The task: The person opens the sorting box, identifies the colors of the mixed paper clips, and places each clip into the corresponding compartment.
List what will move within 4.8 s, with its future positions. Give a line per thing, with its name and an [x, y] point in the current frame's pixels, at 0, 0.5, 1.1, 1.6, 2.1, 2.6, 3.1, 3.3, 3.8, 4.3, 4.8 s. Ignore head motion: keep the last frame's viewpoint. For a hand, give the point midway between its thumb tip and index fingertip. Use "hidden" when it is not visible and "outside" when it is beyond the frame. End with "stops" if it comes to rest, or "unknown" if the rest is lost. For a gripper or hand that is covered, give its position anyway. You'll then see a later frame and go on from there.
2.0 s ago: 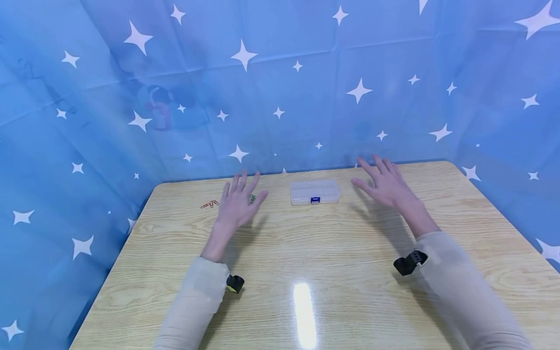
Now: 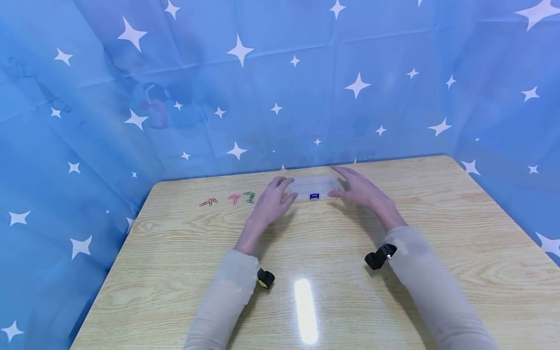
left hand: [303, 186] [310, 189] [317, 195] [318, 195] [320, 194] [319, 196] [319, 198] [319, 199] [314, 193] [305, 190] [303, 188]

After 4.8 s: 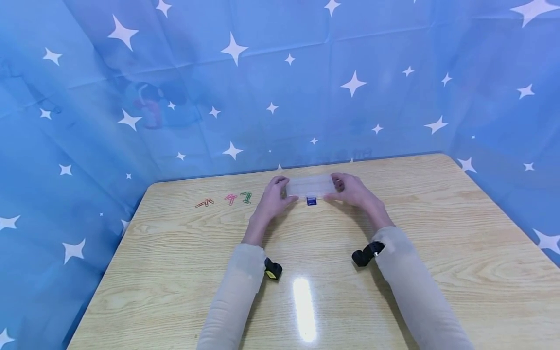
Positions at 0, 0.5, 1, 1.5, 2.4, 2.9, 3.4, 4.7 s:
left hand: [300, 188] [300, 186] [299, 179] [297, 175] [292, 174] [292, 178] stops

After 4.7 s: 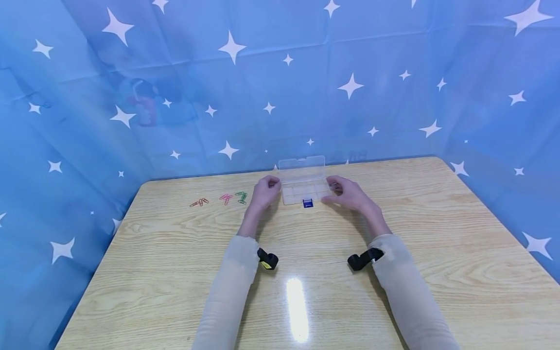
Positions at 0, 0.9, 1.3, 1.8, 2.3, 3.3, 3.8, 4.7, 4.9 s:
green paper clip: [242, 201] hidden hidden hidden hidden [242, 201] [244, 201] [254, 194] [257, 192]
left hand: [287, 182] [278, 184] [271, 186] [262, 189] [253, 193] [246, 202] [247, 204] [257, 195] [260, 193]

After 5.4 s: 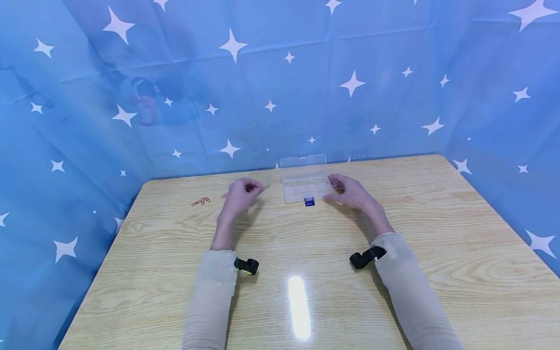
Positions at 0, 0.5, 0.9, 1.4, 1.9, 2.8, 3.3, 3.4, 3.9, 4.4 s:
green paper clip: [267, 187] [278, 185] [284, 186] [288, 190] [291, 195] stops
left hand: [270, 189] [280, 187] [285, 188] [292, 192] [294, 193] [283, 189] [275, 187] [274, 188] [261, 189] [251, 190]

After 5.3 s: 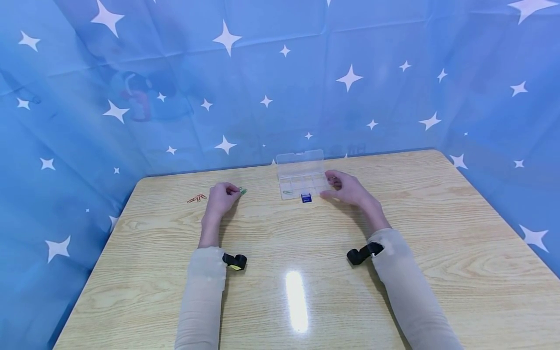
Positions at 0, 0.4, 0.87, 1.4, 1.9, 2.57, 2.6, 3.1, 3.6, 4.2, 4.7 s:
green paper clip: [242, 190] [242, 191] [243, 190] [245, 189] [255, 188] [272, 189] [273, 188] [282, 186] [286, 186] [287, 195] [287, 195]
left hand: [245, 192] [245, 193] [247, 193] [249, 190] [259, 189] [275, 190] [276, 190] [285, 188] [290, 188] [290, 188] [284, 187]

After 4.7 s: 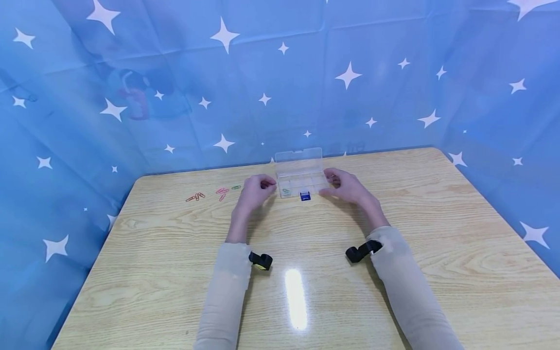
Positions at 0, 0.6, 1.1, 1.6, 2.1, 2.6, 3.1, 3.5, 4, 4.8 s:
green paper clip: [243, 190] [243, 190] [243, 190] [243, 190] [244, 189] [245, 190] [249, 188] [256, 186] [266, 183] [284, 182]
left hand: [282, 186] [269, 186] [257, 188] [248, 188] [248, 190] [248, 191] [251, 191] [258, 187] [269, 184] [286, 184]

